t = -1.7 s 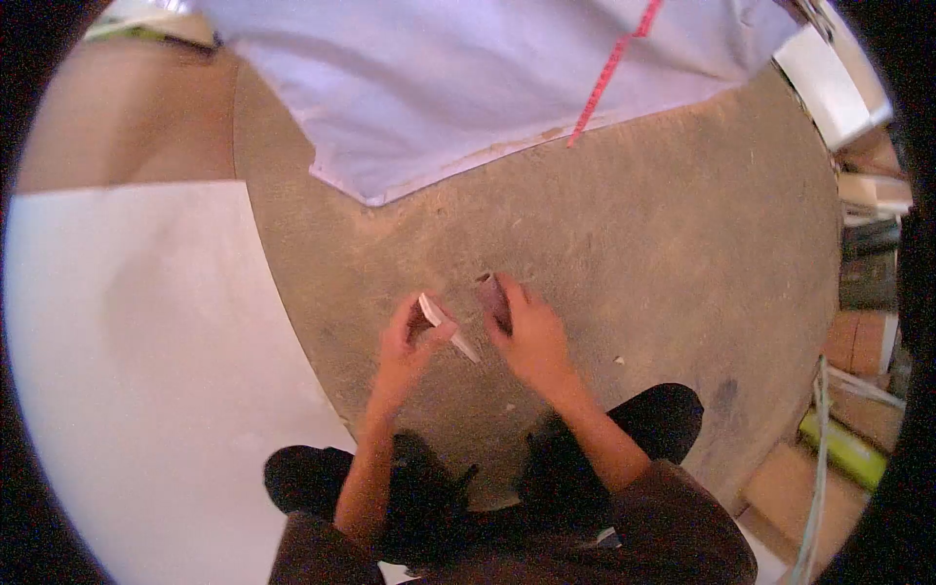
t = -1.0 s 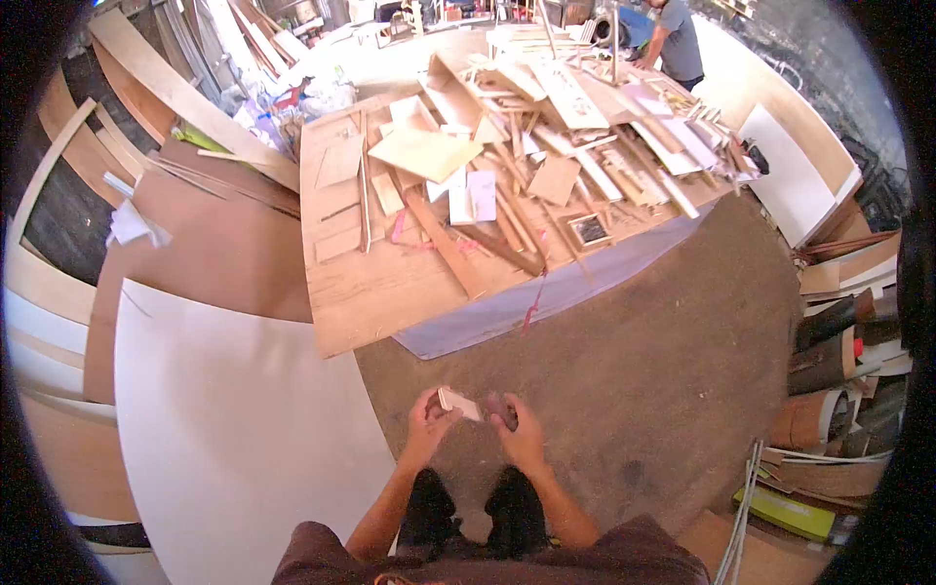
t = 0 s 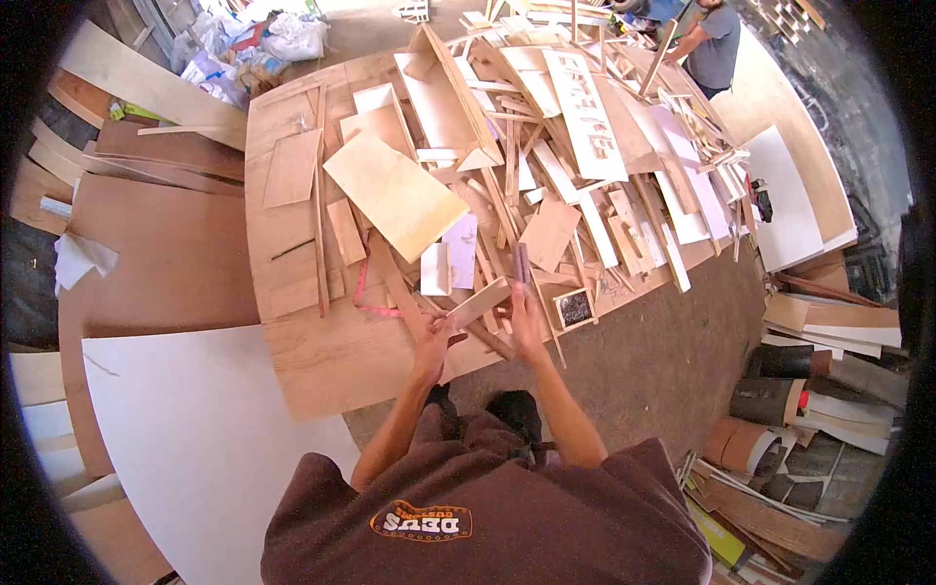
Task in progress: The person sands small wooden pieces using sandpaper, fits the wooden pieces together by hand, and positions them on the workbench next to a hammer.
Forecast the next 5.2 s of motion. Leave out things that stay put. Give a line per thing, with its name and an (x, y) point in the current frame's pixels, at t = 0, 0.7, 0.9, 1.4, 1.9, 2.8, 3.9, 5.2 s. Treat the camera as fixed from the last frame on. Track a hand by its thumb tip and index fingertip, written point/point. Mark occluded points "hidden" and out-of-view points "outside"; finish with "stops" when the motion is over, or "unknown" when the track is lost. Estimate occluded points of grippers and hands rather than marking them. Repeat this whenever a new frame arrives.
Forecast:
small flat wooden strip: (477, 303) (526, 254) (528, 246) (499, 263) (482, 290) (487, 279) (523, 285) (434, 264)
small open wooden box: (434, 269) (434, 269) (434, 269) (434, 269) (434, 269) (434, 269) (438, 274) (399, 257)
left hand: (448, 315)/(450, 312) (506, 282)/(505, 280) (511, 281)/(510, 278) (476, 297)/(477, 291) (461, 323)/(461, 318) (465, 314)/(461, 296) (448, 297)/(421, 277) (422, 290)/(390, 247)
right hand: (509, 288)/(505, 282) (531, 247)/(532, 230) (534, 246)/(531, 216) (496, 269)/(512, 234) (479, 294)/(501, 261) (482, 282)/(512, 251) (505, 291)/(508, 285) (451, 287)/(443, 276)

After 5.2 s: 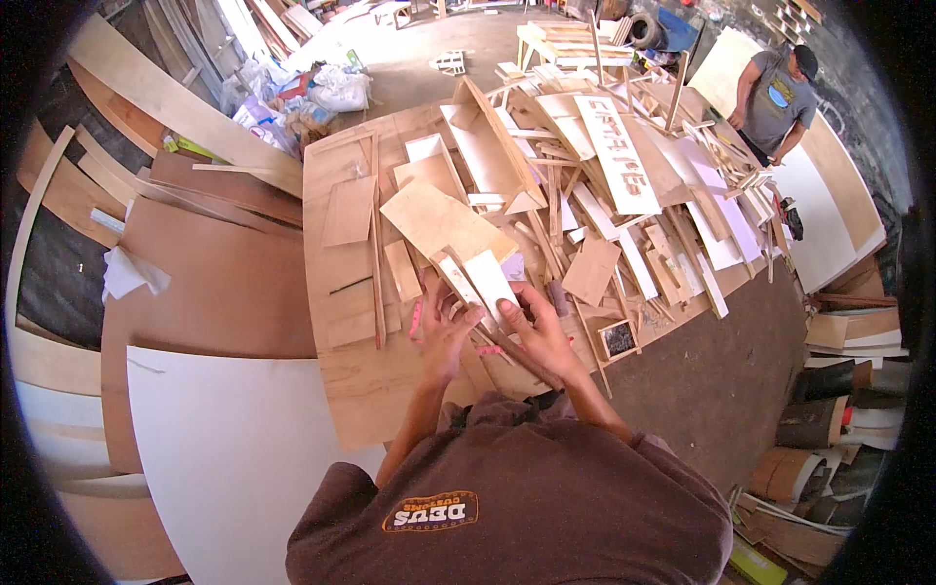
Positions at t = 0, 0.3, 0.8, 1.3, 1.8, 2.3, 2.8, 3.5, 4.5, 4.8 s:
small flat wooden strip: (491, 285) (499, 280) (509, 285) (493, 290) (510, 297) (506, 300) stops
small open wooden box: (459, 282) (472, 280) (477, 285) (465, 303) (481, 310) stops
left hand: (480, 309)/(451, 274) (497, 308)/(460, 270) (501, 308)/(441, 264) (450, 302)/(436, 272) (456, 309)/(446, 280) (454, 308)/(444, 280) stops
right hand: (507, 303)/(499, 297) (512, 299)/(502, 287) (515, 296)/(506, 295) (500, 304)/(498, 269) (506, 311)/(510, 276) (511, 310)/(509, 279) (517, 304)/(509, 276) (516, 305)/(510, 275) (517, 306)/(507, 278) (516, 305)/(503, 280)

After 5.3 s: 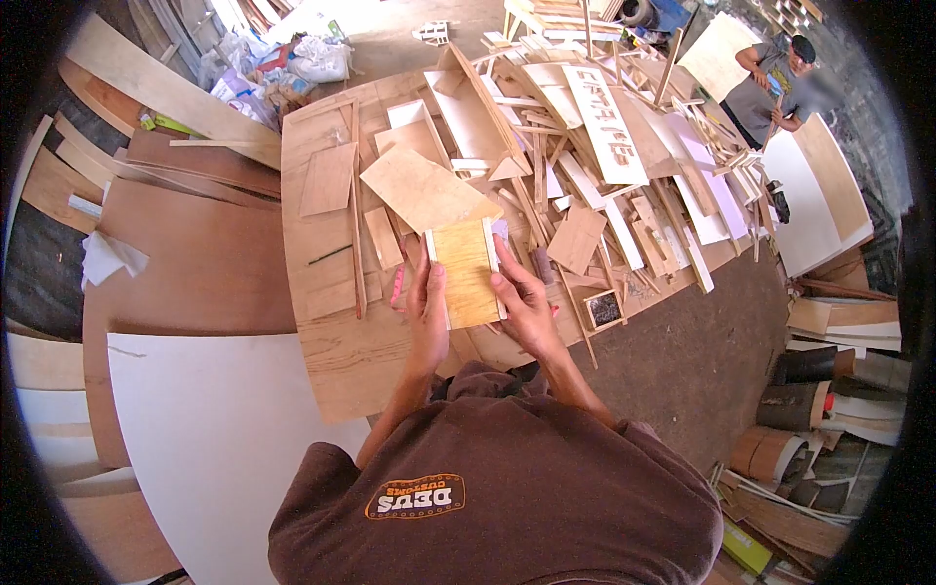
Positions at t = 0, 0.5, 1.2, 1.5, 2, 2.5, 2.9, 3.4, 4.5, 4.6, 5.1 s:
small flat wooden strip: (494, 263) (494, 262) (492, 257) (492, 258) (492, 260) (495, 265) (495, 270) (491, 274) (486, 301) (483, 304) (472, 325)
left hand: (437, 267)/(429, 239) (436, 265)/(430, 239) (433, 264)/(427, 240) (433, 263)/(429, 236) (435, 261)/(433, 238) (438, 265)/(439, 240) (435, 267)/(441, 245) (435, 273)/(436, 249) (439, 309)/(449, 256) (446, 308)/(448, 256) (470, 335)/(428, 232)

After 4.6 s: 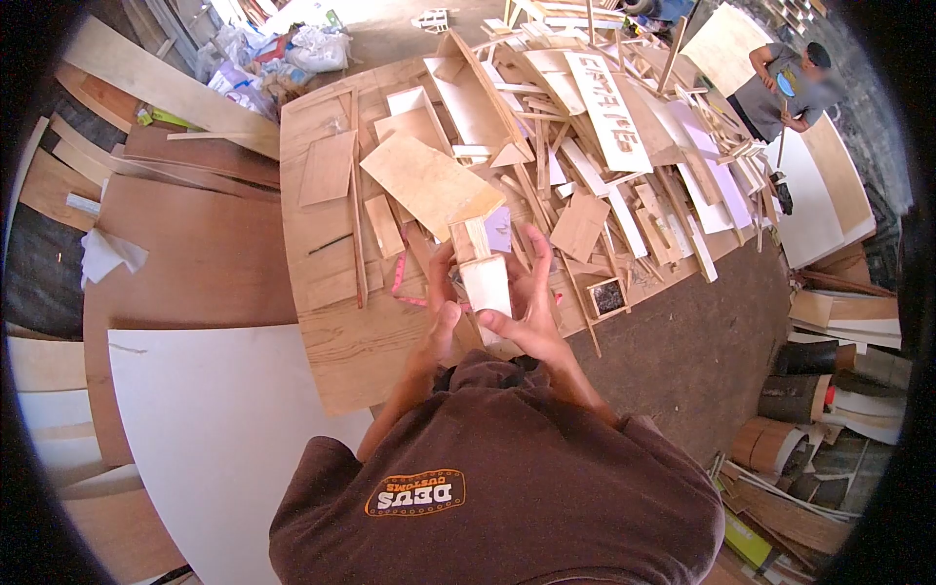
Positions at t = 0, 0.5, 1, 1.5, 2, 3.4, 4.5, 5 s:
small flat wooden strip: (487, 292) (476, 314) (479, 313) (478, 310) (480, 337) (489, 301) (490, 257) (471, 268)
small open wooden box: (468, 247) (477, 274) (471, 278) (466, 265) (476, 290) (503, 253) (459, 277) (439, 290)
left hand: (449, 297)/(450, 243) (474, 324)/(430, 218) (444, 307)/(438, 222) (446, 329)/(391, 223) (448, 347)/(400, 238) (424, 287)/(418, 264) (484, 274)/(440, 239) (460, 289)/(433, 249)
right hand: (482, 315)/(529, 226) (493, 313)/(533, 221) (497, 319)/(497, 255) (523, 307)/(609, 194) (523, 342)/(533, 236) (519, 318)/(561, 232) (522, 271)/(526, 246) (506, 272)/(487, 271)

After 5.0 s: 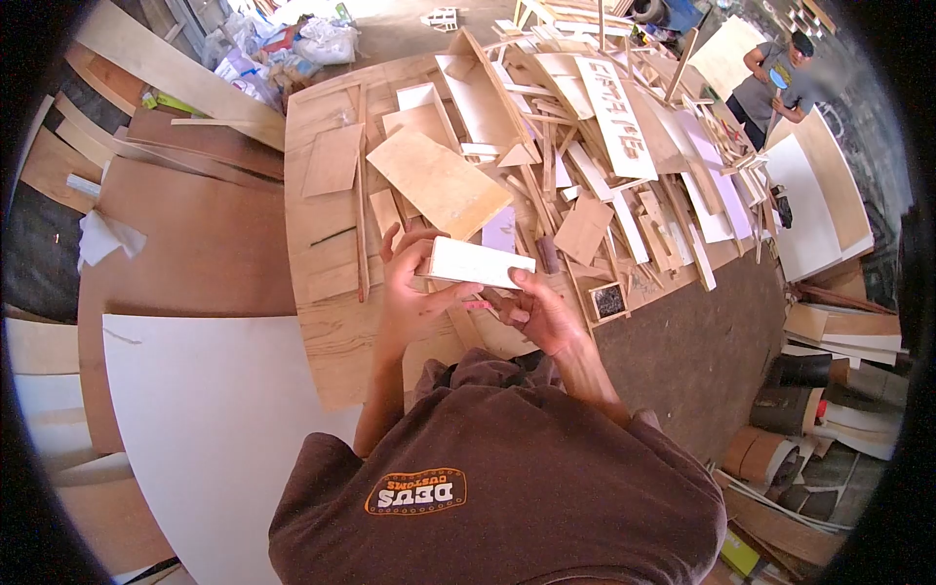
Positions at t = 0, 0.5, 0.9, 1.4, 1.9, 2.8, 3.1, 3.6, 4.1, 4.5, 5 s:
small flat wooden strip: (483, 265) (474, 265) (476, 266) (476, 267) (486, 265) (481, 255) (479, 257) (475, 258) (473, 261) (473, 263) (504, 289)
small open wooden box: (450, 285) (442, 288) hidden hidden hidden hidden hidden hidden hidden hidden (481, 303)
left hand: (471, 284)/(446, 244) (464, 289)/(452, 260) (456, 289)/(448, 258) (451, 288)/(447, 263) (447, 285)/(440, 254) (507, 286)/(425, 217) (506, 288)/(424, 225) (504, 286)/(420, 228) (495, 288)/(421, 239) (495, 290)/(422, 241) (493, 303)/(474, 260)
right hand: (518, 269)/(497, 268) (507, 269)/(491, 266) (510, 268)/(492, 268) (511, 269)/(491, 269) (520, 270)/(501, 266) (515, 265)/(496, 267) (512, 268)/(495, 270) (507, 269)/(492, 269) (505, 273)/(491, 272) (505, 275)/(491, 272) (531, 289)/(527, 286)

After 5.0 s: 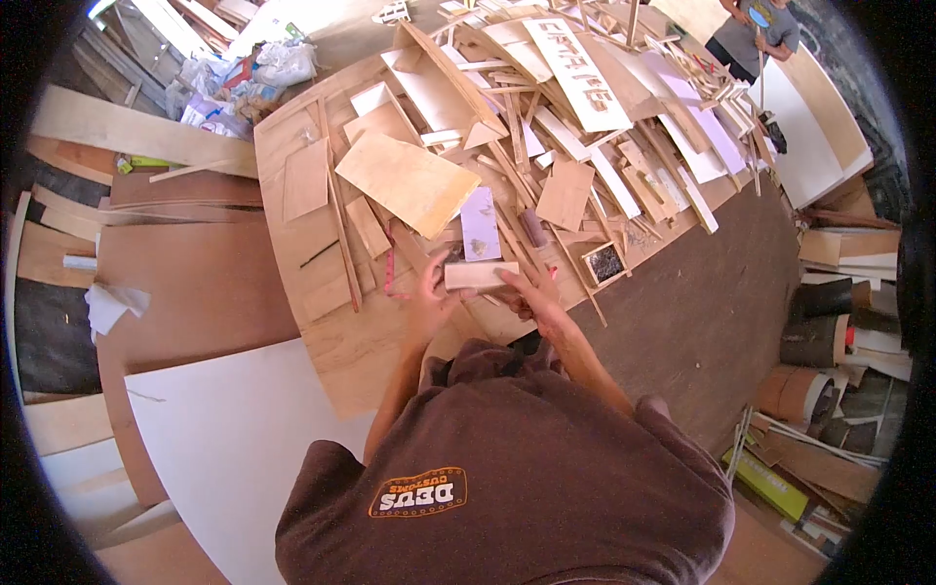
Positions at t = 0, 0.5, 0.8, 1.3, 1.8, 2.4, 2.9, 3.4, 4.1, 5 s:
small flat wooden strip: (481, 275) (551, 279) (575, 292) (521, 276) (538, 246) (552, 285) (550, 278) (462, 351) (427, 326) (410, 346)
small open wooden box: (469, 291) (471, 278) (476, 262) (463, 256) stops
left hand: (473, 291)/(447, 252) (462, 278)/(452, 270) (479, 264)/(466, 247) (516, 285)/(516, 279) (536, 252)/(532, 251) (553, 294)/(546, 292) (551, 288)/(543, 284) (459, 365)/(456, 357) (422, 338)/(420, 331) (406, 356)/(414, 352)
right hand: (507, 271)/(507, 267) (569, 293)/(562, 300) (567, 311)/(564, 312) (555, 295)/(551, 294) (611, 260)/(613, 252) (611, 253)/(611, 251) (596, 255)/(599, 252) (498, 326)/(497, 321) (485, 299)/(482, 293) (406, 362)/(415, 342)

